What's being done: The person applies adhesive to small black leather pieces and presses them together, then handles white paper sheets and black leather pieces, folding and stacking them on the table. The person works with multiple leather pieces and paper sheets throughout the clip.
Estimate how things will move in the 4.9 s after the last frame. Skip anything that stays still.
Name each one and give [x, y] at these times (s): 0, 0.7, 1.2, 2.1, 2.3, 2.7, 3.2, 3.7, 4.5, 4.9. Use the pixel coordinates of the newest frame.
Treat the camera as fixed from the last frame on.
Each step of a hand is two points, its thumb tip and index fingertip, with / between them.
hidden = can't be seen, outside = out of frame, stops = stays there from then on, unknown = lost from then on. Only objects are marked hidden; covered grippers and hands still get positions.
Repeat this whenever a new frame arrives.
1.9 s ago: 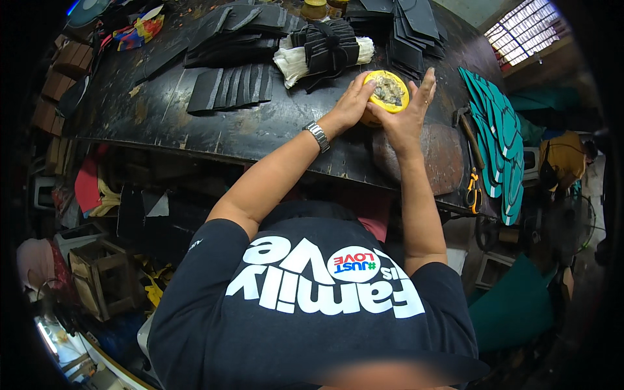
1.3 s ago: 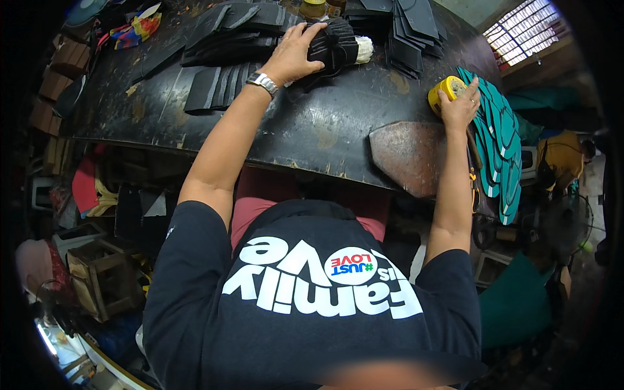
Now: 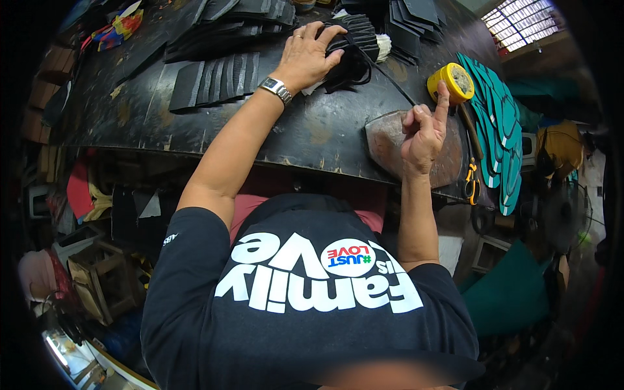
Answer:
bundle of black leather and white pieces: [346, 47] [364, 56] [368, 61] [369, 65] [367, 64] [367, 65] [371, 69] [374, 71] [376, 77] [377, 79]
black tie strap: [373, 64] [366, 43] [375, 55] [378, 69] [371, 78] [364, 81] [371, 82] [381, 84] [383, 94] [374, 94]
left hand: [342, 55]/[344, 28] [361, 83]/[355, 37] [356, 86]/[361, 47] [355, 80]/[355, 40] [353, 82]/[353, 39] [355, 82]/[354, 42] [351, 82]/[358, 46] [355, 83]/[361, 49] [372, 85]/[381, 78] [379, 87]/[386, 82]
right hand: [416, 106]/[438, 80] [372, 54]/[382, 23] [385, 59]/[390, 36] [391, 79]/[409, 47] [377, 86]/[389, 50] [369, 84]/[380, 52] [378, 93]/[398, 59] [394, 93]/[410, 66] [390, 97]/[403, 72] [380, 95]/[407, 67]

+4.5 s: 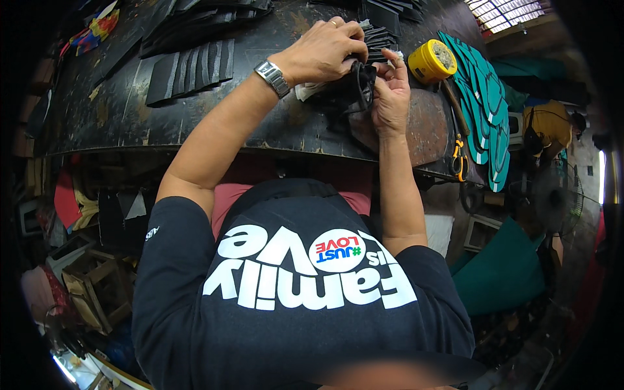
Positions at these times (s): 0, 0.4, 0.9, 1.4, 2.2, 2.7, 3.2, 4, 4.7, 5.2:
black tie strap: [363, 72] [353, 72] [374, 71] [375, 70] [378, 73] [375, 73] [371, 71] [377, 68] [376, 73] [370, 74]
left hand: [351, 63]/[359, 55] [358, 65]/[365, 59] [354, 64]/[361, 56] [359, 64]/[360, 56] [362, 70]/[360, 61] [361, 63]/[358, 59] [362, 62]/[356, 60] [360, 72]/[359, 62] [359, 66]/[357, 60] [360, 71]/[357, 64]
right hand: [370, 74]/[382, 49] [359, 72]/[386, 43] [385, 73]/[405, 53] [367, 72]/[393, 50] [389, 78]/[397, 53] [373, 76]/[387, 52] [366, 77]/[383, 48] [392, 84]/[417, 60] [391, 84]/[413, 65] [370, 78]/[389, 56]

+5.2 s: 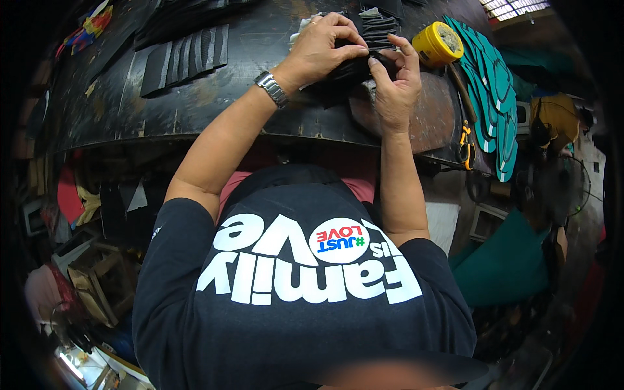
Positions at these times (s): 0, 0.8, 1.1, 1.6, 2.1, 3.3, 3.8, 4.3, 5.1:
black tie strap: [371, 56] [374, 60] [369, 60] [366, 62] [370, 59] [360, 65] stops
left hand: [362, 53]/[358, 46] [360, 58]/[361, 50] [360, 55]/[361, 48] [361, 62]/[366, 52] [355, 43]/[356, 36] [349, 58]/[353, 49] [348, 62]/[353, 54] stops
right hand: [371, 60]/[392, 37] [399, 74]/[417, 55] [371, 70]/[381, 43] [369, 67]/[392, 43] [379, 73]/[404, 55] [376, 103]/[389, 71] [368, 69]/[392, 42] [395, 99]/[404, 66] [366, 76]/[378, 44]

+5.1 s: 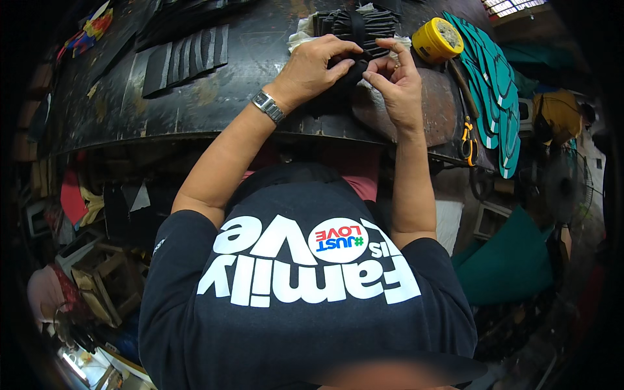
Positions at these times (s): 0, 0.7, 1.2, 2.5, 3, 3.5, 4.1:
left hand: [350, 62]/[358, 49] [349, 58]/[354, 50] [353, 63]/[358, 53] [360, 66]/[356, 52] [358, 63]/[353, 53] [353, 53]/[354, 62] [351, 60]/[352, 56]
right hand: [365, 73]/[377, 41] [361, 84]/[370, 53] [366, 77]/[382, 48] [369, 51]/[385, 26] [372, 65]/[378, 35] [366, 51]/[367, 20] [364, 74]/[384, 40]

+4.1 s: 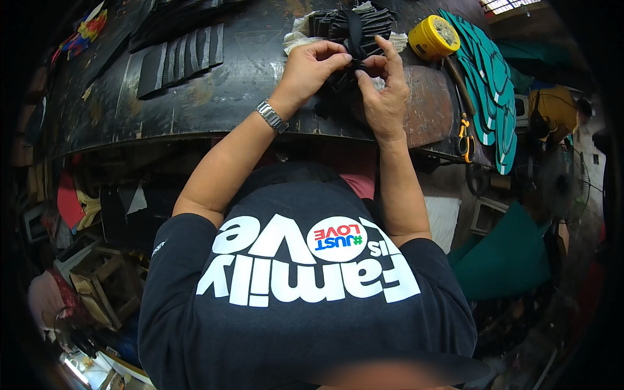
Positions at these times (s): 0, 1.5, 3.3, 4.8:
black tie strap: [355, 58] [363, 58] [377, 53] [367, 65]
left hand: [348, 58]/[348, 54] [346, 77]/[351, 49] [360, 51]/[363, 44] [358, 55]/[358, 49]
right hand: [361, 72]/[380, 38] [363, 73]/[376, 41] [397, 59]/[406, 36] [368, 69]/[397, 40]

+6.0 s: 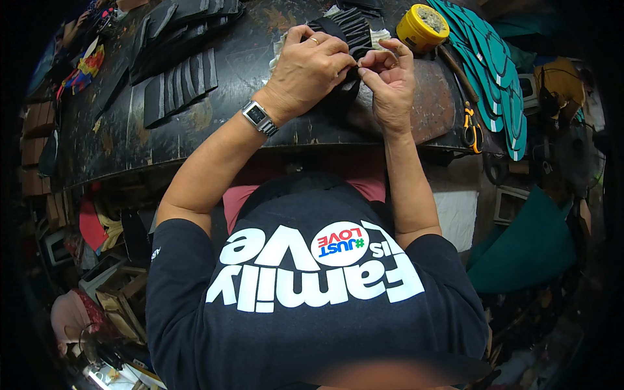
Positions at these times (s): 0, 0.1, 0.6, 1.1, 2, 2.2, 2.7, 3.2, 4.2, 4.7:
black tie strap: [355, 66] [355, 67] [348, 69] [347, 69] [344, 65] [350, 71] [355, 75] [363, 77] [366, 71] [336, 41]
left hand: [345, 70]/[348, 62] [344, 69]/[347, 62] [341, 70]/[340, 63] [334, 66]/[334, 59] [338, 65]/[337, 58] [340, 65]/[338, 58] [340, 76]/[350, 59] [349, 82]/[355, 47] [327, 71]/[326, 22] [329, 76]/[315, 20]
right hand: [359, 70]/[382, 40] [359, 70]/[382, 41] [352, 76]/[361, 49] [358, 74]/[378, 46] [348, 74]/[352, 47] [358, 86]/[360, 62] [351, 97]/[351, 60] [404, 136]/[382, 120] [494, 122]/[480, 59] [347, 57]/[340, 21]

